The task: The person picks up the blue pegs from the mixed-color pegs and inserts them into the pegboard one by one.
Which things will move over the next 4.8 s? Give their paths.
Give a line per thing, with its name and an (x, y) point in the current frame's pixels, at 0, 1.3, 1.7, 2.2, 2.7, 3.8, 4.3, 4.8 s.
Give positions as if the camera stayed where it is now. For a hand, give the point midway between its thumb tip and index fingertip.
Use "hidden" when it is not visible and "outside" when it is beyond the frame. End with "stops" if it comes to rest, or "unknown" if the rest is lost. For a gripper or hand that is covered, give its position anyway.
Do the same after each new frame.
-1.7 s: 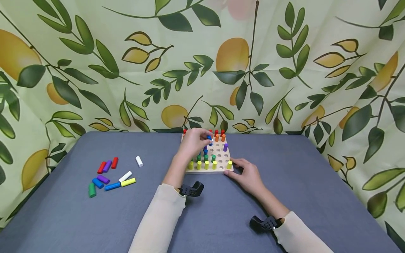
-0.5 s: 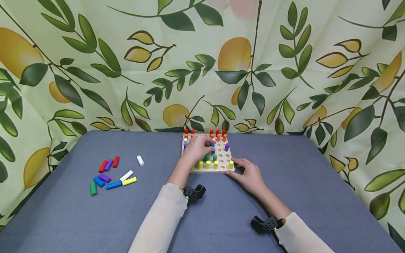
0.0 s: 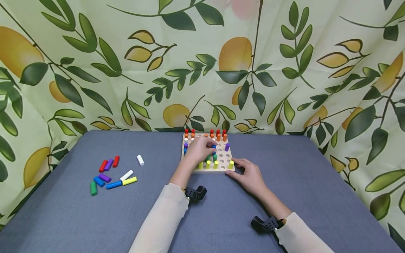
left hand: (219, 148) (218, 150) (217, 150) (205, 146) (190, 145) (122, 159) (115, 174) (117, 180)

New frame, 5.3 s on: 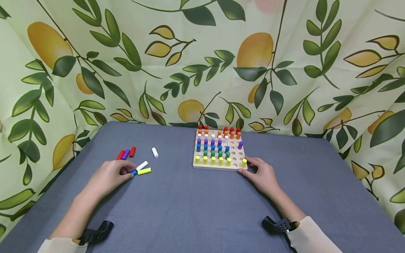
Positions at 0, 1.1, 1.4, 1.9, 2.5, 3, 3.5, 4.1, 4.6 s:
blue peg: (133, 173) (131, 175) (130, 171) (136, 166) (146, 162) (158, 161) (165, 162) (164, 163) (177, 164)
left hand: (134, 174) (134, 178) (134, 175) (139, 169) (149, 165) (160, 163) (169, 165) (169, 165) (181, 168)

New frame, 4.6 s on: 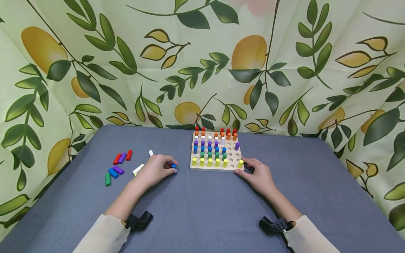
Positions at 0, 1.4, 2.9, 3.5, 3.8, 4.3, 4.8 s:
blue peg: (173, 166) (221, 172) (233, 137) (233, 145) (232, 148) stops
left hand: (178, 169) (228, 175) (237, 137) (238, 144) (237, 146) (236, 148) (236, 150)

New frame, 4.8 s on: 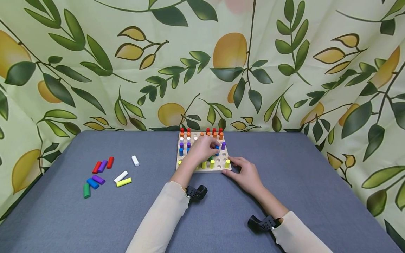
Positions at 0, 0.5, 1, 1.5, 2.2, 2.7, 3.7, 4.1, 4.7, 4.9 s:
left hand: (222, 149) (223, 151) (223, 149) (216, 149) (187, 155) (158, 161) (107, 164) (90, 163) (95, 179) (97, 183)

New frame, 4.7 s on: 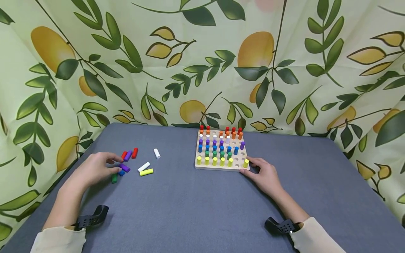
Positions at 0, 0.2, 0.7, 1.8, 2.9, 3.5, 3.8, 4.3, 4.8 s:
blue peg: (121, 172) (118, 168) (124, 167) (130, 168) (145, 151) (182, 142) (196, 140) (223, 139) (240, 141)
purple peg: (125, 168) (125, 168) (131, 167) (137, 161) stops
left hand: (122, 167) (124, 171) (132, 168) (136, 170) (147, 151) (185, 143) (200, 142) (227, 141) (245, 141)

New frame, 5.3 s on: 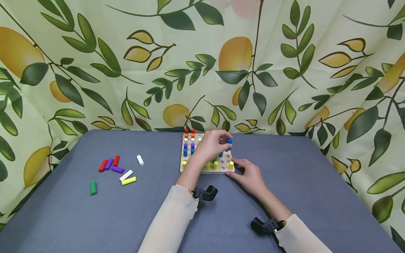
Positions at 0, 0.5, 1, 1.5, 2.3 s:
blue peg: (229, 143) (228, 145) (228, 150) stops
left hand: (234, 143) (232, 145) (232, 148) (232, 149) (233, 153)

